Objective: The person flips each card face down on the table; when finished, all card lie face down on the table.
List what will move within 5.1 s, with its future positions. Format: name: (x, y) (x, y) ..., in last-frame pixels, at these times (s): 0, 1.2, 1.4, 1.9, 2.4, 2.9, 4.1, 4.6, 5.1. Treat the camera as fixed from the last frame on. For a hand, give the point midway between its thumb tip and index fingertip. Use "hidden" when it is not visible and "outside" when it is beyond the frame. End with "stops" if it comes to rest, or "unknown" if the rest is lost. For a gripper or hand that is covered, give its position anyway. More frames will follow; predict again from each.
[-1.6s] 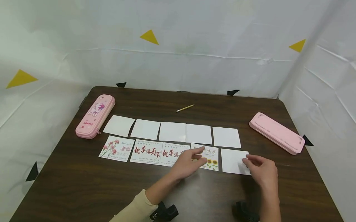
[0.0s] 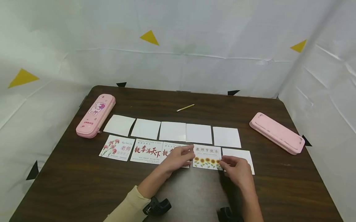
left hand: (195, 148) (196, 152) (195, 152) (195, 154) (196, 155) (185, 148) (167, 150) stops
right hand: (221, 158) (223, 153) (223, 150) (222, 147) (223, 147) (222, 148) (191, 159) stops

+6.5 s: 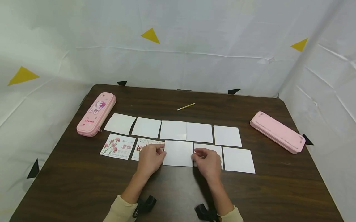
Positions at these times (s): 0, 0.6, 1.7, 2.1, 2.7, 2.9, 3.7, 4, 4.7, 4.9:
left hand: (167, 147) (165, 146) (137, 146) (137, 146) (139, 148) (140, 148) (139, 142) (139, 142) (135, 142) (119, 140)
right hand: (195, 150) (194, 150) (163, 159) (165, 156) (166, 155) (166, 154) (167, 147) (167, 147) (164, 147) (155, 149)

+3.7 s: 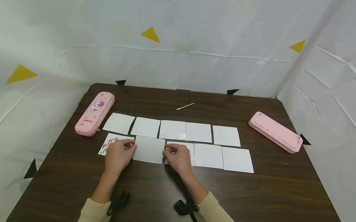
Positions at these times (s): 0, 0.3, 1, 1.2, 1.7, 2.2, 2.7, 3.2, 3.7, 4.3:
left hand: (138, 142) (139, 142) (134, 142) (118, 139) (107, 142) (108, 143) (104, 145) (104, 145) (105, 140) (106, 136)
right hand: (166, 147) (166, 147) (164, 147) (154, 148) (133, 154) (132, 154) (134, 154) (136, 151) (136, 146) (136, 145)

